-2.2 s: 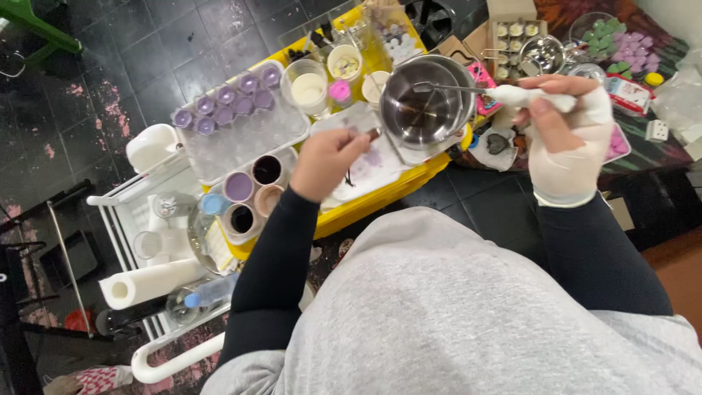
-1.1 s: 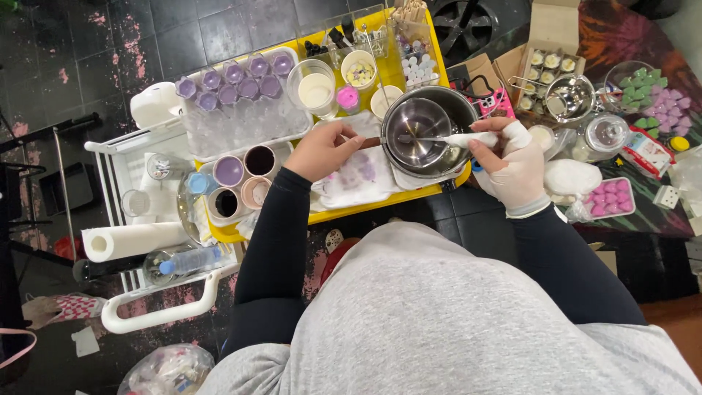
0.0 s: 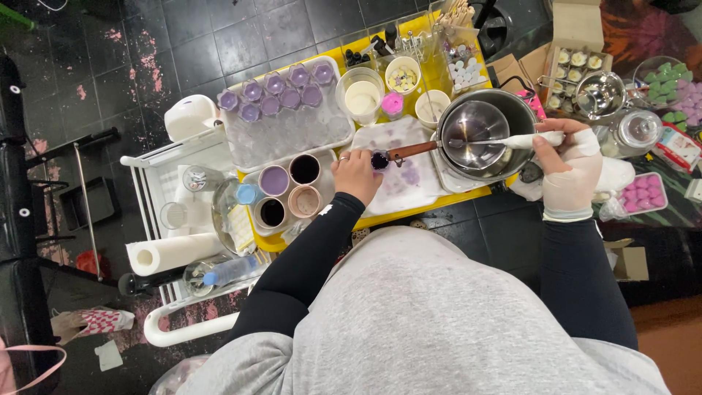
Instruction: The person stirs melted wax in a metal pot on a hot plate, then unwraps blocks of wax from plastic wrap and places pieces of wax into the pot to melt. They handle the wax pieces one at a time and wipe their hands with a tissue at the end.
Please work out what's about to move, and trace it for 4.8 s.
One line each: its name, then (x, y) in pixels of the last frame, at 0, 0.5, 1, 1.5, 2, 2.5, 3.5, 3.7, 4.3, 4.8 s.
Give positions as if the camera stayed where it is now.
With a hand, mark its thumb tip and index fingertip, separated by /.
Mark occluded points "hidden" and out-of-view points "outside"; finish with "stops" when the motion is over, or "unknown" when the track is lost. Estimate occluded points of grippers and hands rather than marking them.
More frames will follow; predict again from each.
white handheld frother: (520, 140) (512, 146) (513, 147) (513, 147) (505, 150) (507, 150) (525, 133) (528, 143) (540, 128) (565, 120)
small hexagonal cup of dark wax: (378, 160) (376, 160) (362, 162) (322, 120) (327, 103) (327, 99) (332, 107) stops
left hand: (376, 176)/(369, 158) (383, 172)/(367, 153) (370, 173)/(355, 154) (330, 129)/(317, 114) (337, 113)/(322, 98) (334, 114)/(322, 95) (333, 118)/(318, 99) (332, 126)/(323, 117) (383, 177)/(380, 170) (396, 200)/(393, 194)
right hand: (537, 138)/(549, 124) (535, 141)/(547, 128) (535, 144)/(548, 129) (532, 147)/(542, 136) (525, 156)/(538, 141) (527, 156)/(539, 140) (540, 144)/(551, 125) (548, 141)/(556, 119) (551, 119)/(554, 98) (583, 112)/(587, 94)

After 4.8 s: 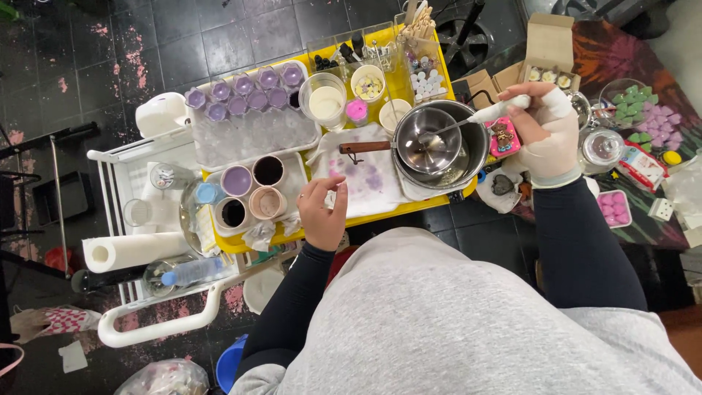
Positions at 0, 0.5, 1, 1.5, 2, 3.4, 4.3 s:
white handheld frother: (489, 113) (473, 140) (524, 90) (433, 81) (422, 73) (402, 71) (402, 71)
left hand: (343, 187)/(341, 181) (360, 188)/(358, 179) (349, 199)/(348, 190) (344, 214)/(343, 205) (343, 225)/(341, 217) (365, 217)/(368, 211) (420, 196)/(421, 193)
right hand: (511, 108)/(514, 91) (490, 144)/(486, 136) (552, 88)/(563, 67) (441, 68)/(430, 57) (426, 80)/(409, 53) (505, 109)/(498, 67) (470, 195)/(466, 191)

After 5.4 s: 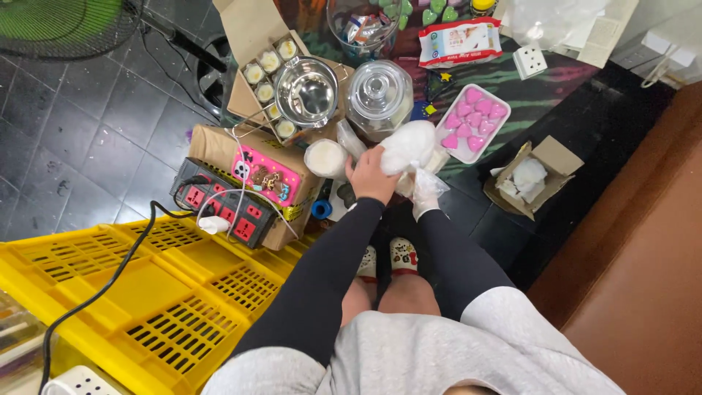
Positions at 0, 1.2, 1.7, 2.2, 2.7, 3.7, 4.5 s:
small plastic bag of white wax: (407, 146) (338, 176) (341, 160) (529, 159) stops
plastic-wrapped cream wax blocks: (430, 165) (395, 155) (409, 203) (368, 218) (363, 261) (375, 263) (341, 251)
left hand: (401, 171)/(382, 148) (330, 188)/(316, 182) (337, 171)/(320, 166) (334, 204)/(343, 196) (340, 215)/(356, 198) (328, 297)/(360, 214) (358, 291)/(297, 244)
right hand: (417, 169)/(413, 168) (399, 166)/(405, 161) (422, 217)/(428, 212) (399, 231)/(397, 216) (407, 272)/(379, 272) (435, 288)/(372, 191) (363, 236)/(357, 207)

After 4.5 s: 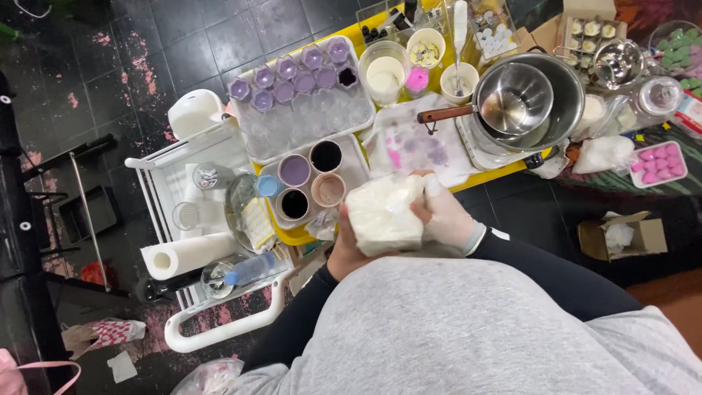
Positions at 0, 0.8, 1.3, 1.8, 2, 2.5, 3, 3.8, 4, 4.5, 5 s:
plastic-wrapped cream wax blocks: (386, 214) (406, 193) (405, 197) (404, 198) (405, 197) (400, 193) (396, 195) (400, 195) (400, 195) (399, 191) (404, 191)
left hand: (396, 255)/(347, 196) (402, 223)/(379, 164) (384, 224)/(380, 185) (384, 203)/(384, 199) (380, 203)/(384, 201) (379, 203)/(382, 201) (377, 206)/(389, 205) (379, 207)/(385, 212) (379, 207)/(383, 212) (387, 212)/(387, 206) (390, 205)/(395, 196)
right hand: (410, 205)/(409, 176) (420, 199)/(432, 176) (425, 197)/(429, 181) (422, 204)/(426, 184) (415, 217)/(419, 206) (392, 218)/(397, 210) (399, 224)/(401, 210) (402, 227)/(401, 217) (401, 226)/(402, 217) (395, 221)/(400, 214) (398, 211)/(408, 207)

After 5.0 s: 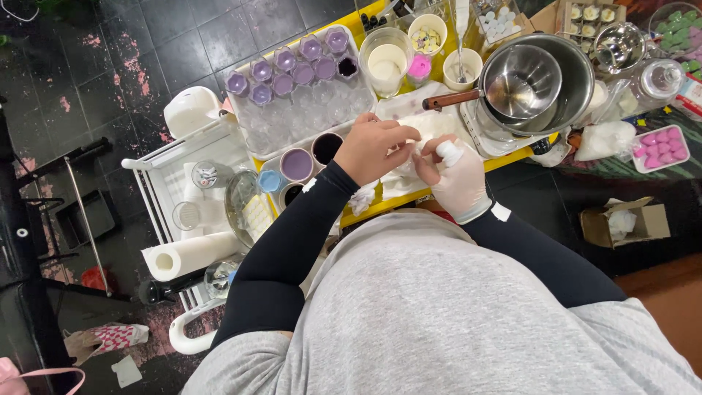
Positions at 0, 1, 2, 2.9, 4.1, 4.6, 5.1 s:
left hand: (407, 151)/(414, 142) (405, 155)/(408, 151) (401, 148)/(398, 142) (387, 155)/(390, 153) (414, 151)/(408, 146) (422, 153)/(403, 151) (422, 154)/(415, 152)
right hand: (415, 158)/(426, 154) (416, 162)/(425, 153) (412, 164)/(418, 156) (423, 156)/(430, 153) (450, 138)/(452, 135) (436, 149)/(453, 145) (438, 152)/(449, 145)

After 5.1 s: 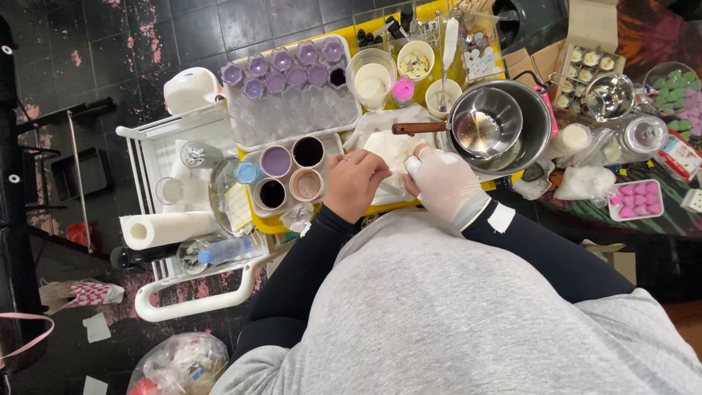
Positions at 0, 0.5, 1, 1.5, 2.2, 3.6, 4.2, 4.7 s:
plastic-wrapped cream wax blocks: (393, 154) (396, 150) (398, 157) (396, 163) (387, 168) stops
left hand: (389, 175)/(383, 172) (396, 180)/(396, 171) (388, 173)/(380, 167) (373, 156)/(376, 158) (373, 199)/(374, 185) (350, 170)/(376, 151) (373, 178)/(369, 172) (353, 162)/(366, 145)
right hand: (403, 176)/(415, 171) (407, 190)/(399, 171) (408, 185)/(405, 170) (402, 195)/(410, 186) (396, 209)/(406, 186) (413, 228)/(412, 222) (409, 204)/(414, 193) (428, 191)/(445, 197)

